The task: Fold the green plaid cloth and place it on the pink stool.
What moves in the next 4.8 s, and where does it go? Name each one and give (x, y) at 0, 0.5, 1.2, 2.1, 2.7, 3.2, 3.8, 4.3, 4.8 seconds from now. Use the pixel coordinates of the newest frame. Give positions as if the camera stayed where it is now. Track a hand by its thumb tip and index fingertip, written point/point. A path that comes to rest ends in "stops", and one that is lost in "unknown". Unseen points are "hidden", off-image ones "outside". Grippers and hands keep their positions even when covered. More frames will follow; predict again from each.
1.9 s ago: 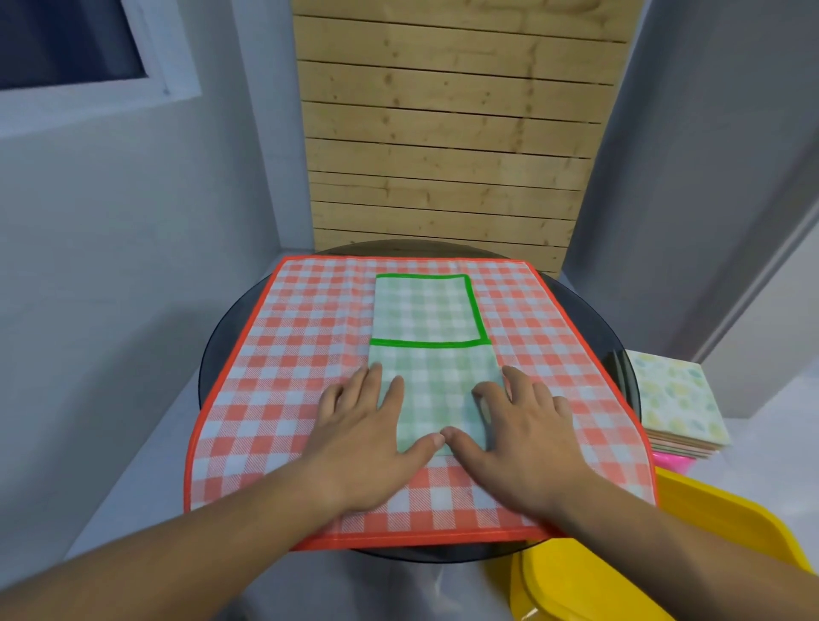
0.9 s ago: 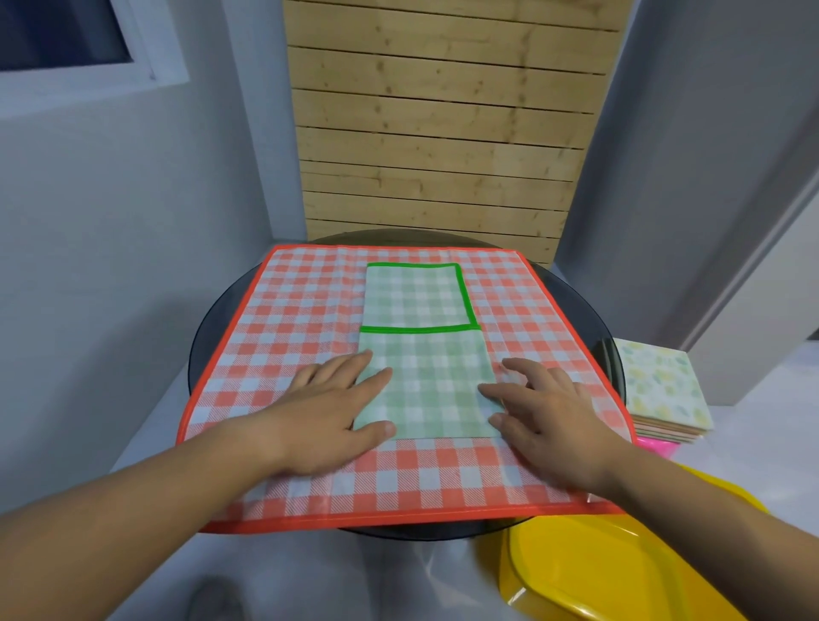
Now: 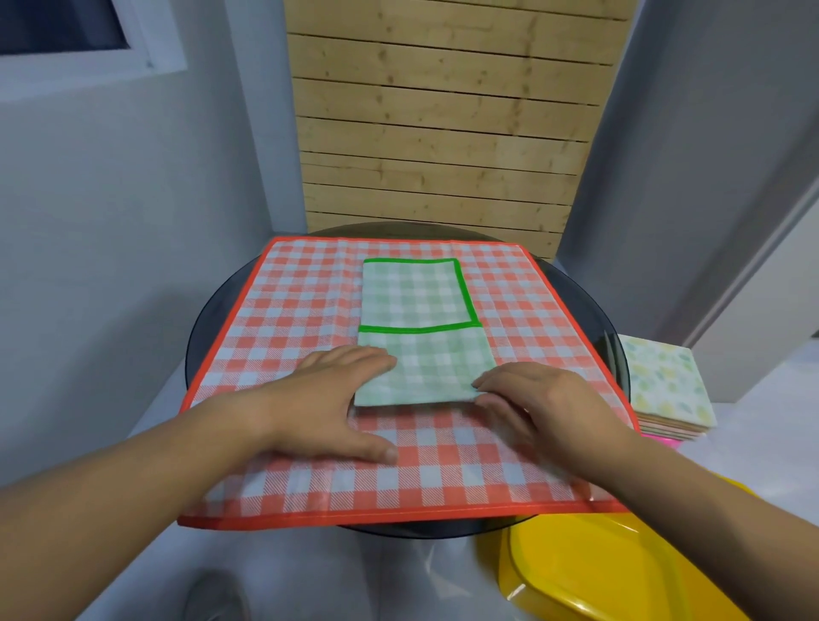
green plaid cloth: (420, 335) (434, 309) (443, 316) (446, 334) (450, 340) (451, 342) (446, 338) (450, 338) (450, 359)
left hand: (399, 452)/(401, 352) (385, 352)/(392, 328) (389, 345)/(385, 316) (437, 363)/(406, 324) (405, 363)/(398, 323) (396, 365)/(399, 329) (406, 340)/(394, 315) (395, 324)/(380, 319) (392, 351)/(389, 345)
right hand: (476, 393)/(472, 396) (495, 285)/(490, 306) (487, 340)/(497, 299) (451, 364)/(483, 354) (493, 373)/(495, 353) (512, 379)/(495, 355) (478, 361)/(493, 322) (514, 329)/(520, 319) (510, 358)/(512, 337)

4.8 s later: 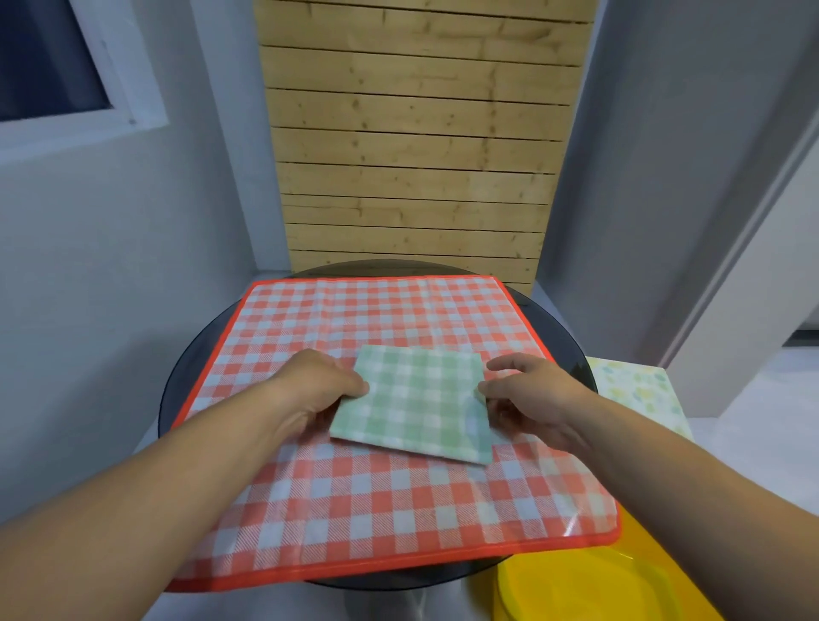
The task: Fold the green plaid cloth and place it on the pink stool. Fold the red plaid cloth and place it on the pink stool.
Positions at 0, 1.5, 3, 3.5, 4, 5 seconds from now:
green plaid cloth: (417, 401) (672, 396) (652, 398) (649, 383) stops
red plaid cloth: (390, 461) (390, 461) (390, 461) (390, 461) (381, 397) (380, 400)
left hand: (366, 393)/(363, 387) (678, 397)/(671, 382) (663, 369)/(624, 353) (506, 368)/(508, 360) (404, 540)/(405, 467) (391, 574)/(400, 466)
right hand: (481, 393)/(483, 372) (745, 401)/(748, 394) (712, 375)/(720, 369) (595, 367)/(591, 352) (415, 506)/(416, 471) (409, 567)/(427, 559)

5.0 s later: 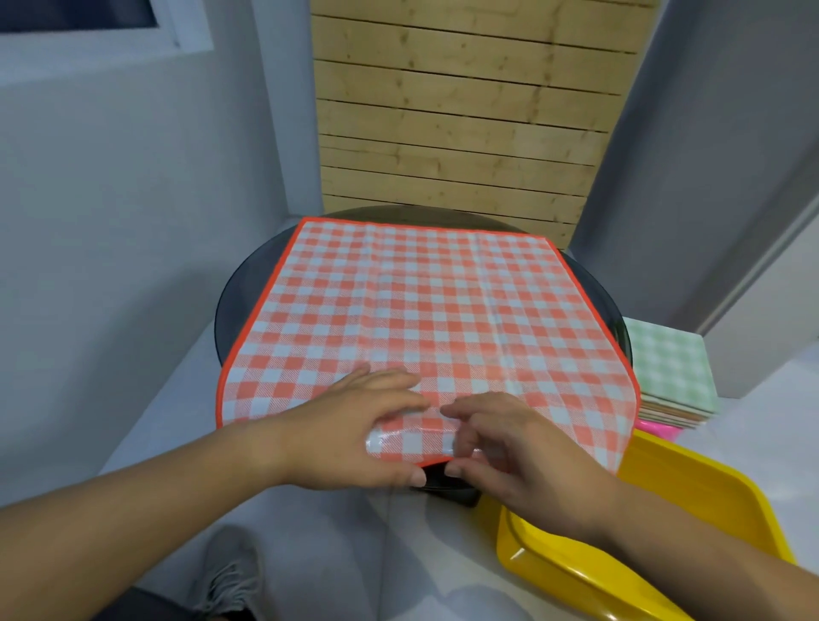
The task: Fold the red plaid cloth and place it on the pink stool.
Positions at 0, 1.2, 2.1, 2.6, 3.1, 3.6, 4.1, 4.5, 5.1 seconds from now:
red plaid cloth: (425, 327) (446, 311) (420, 347) (422, 355) (423, 353) (437, 337) (428, 345) (430, 352) (437, 356)
left hand: (430, 472)/(439, 388) (412, 246)/(400, 252) (402, 285)/(403, 280) (401, 284)/(390, 250) (403, 284)/(378, 245) (407, 261)/(397, 207) (423, 376)/(432, 326) (420, 384)/(433, 340) (428, 354)/(428, 334)
right hand: (445, 468)/(460, 466) (473, 248)/(479, 248) (471, 314)/(469, 306) (444, 245)/(462, 238) (445, 227)/(452, 237) (464, 232)/(463, 238) (459, 369)/(455, 371) (467, 387)/(461, 394) (445, 334)/(446, 305)

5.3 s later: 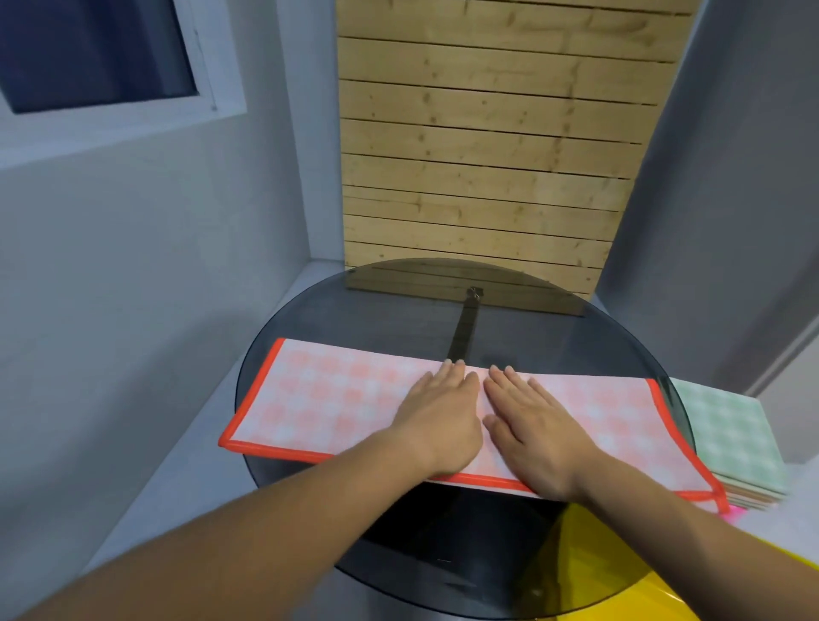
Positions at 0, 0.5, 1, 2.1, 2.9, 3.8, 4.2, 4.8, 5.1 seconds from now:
red plaid cloth: (481, 420) (459, 423) (473, 422) (465, 397) (484, 435) (483, 425) (483, 428) (485, 386) (482, 371)
left hand: (469, 406)/(474, 363) (387, 368)/(352, 335) (463, 391)/(469, 353) (434, 387)/(410, 350) (480, 489)/(459, 415) (482, 519)/(495, 454) (480, 523)/(495, 457) (392, 353)/(450, 394) (435, 424)/(444, 403)
right hand: (485, 409)/(481, 370) (485, 409)/(482, 370) (483, 408)/(480, 370) (489, 452)/(492, 444) (514, 456)/(507, 430) outside/(545, 565) (563, 617)/(550, 570) (580, 429)/(557, 429) (551, 334)/(543, 353)

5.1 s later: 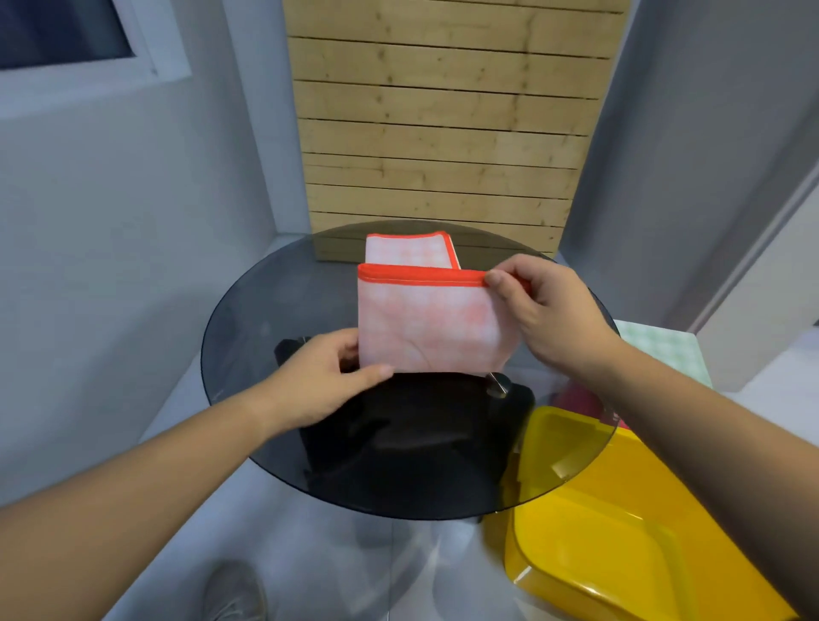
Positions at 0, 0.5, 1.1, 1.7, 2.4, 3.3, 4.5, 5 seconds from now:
left hand: (390, 364)/(399, 346) (378, 345)/(381, 362) (389, 363)/(383, 341) (401, 367)/(391, 335) (419, 367)/(395, 337) (399, 388)/(403, 353) (405, 393)/(407, 346) (399, 342)/(404, 336)
right hand: (489, 271)/(483, 290) (471, 347)/(484, 308) (458, 360)/(463, 345) (449, 366)/(467, 347) (437, 373)/(464, 348) (464, 378)/(474, 351) (493, 323)/(483, 330) (496, 298)/(501, 283)

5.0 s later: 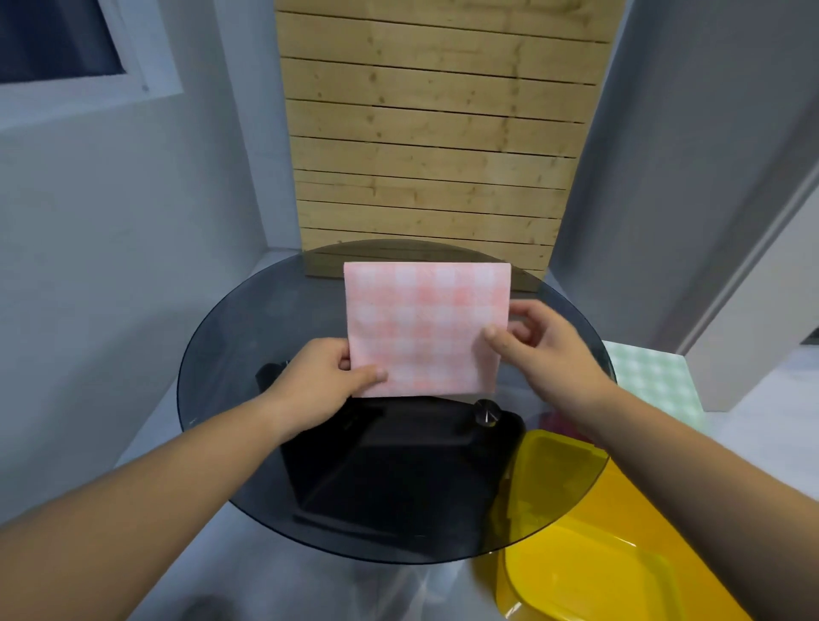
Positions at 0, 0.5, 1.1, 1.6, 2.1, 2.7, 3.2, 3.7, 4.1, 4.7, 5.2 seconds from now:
red plaid cloth: (426, 329) (423, 345) (425, 350) (428, 347) (426, 350) (428, 350) (428, 354) (582, 336) (763, 380) (663, 371) (646, 381)
left hand: (386, 369)/(390, 363) (380, 374)/(368, 341) (380, 363)/(385, 367) (413, 372)/(403, 333) (401, 376)/(398, 345) (375, 332)/(354, 311) (362, 347)/(367, 347) (513, 326)/(511, 303) (705, 378)/(709, 353) (651, 371)/(631, 354) (626, 384)/(601, 361)
right hand: (484, 326)/(490, 309) (467, 362)/(479, 330) (474, 372)/(483, 366) (443, 368)/(478, 365) (458, 377)/(479, 366) (488, 342)/(496, 338) (474, 352)/(493, 328) (645, 337)/(651, 322) outside (705, 376)/(696, 371) (682, 383)/(682, 381)

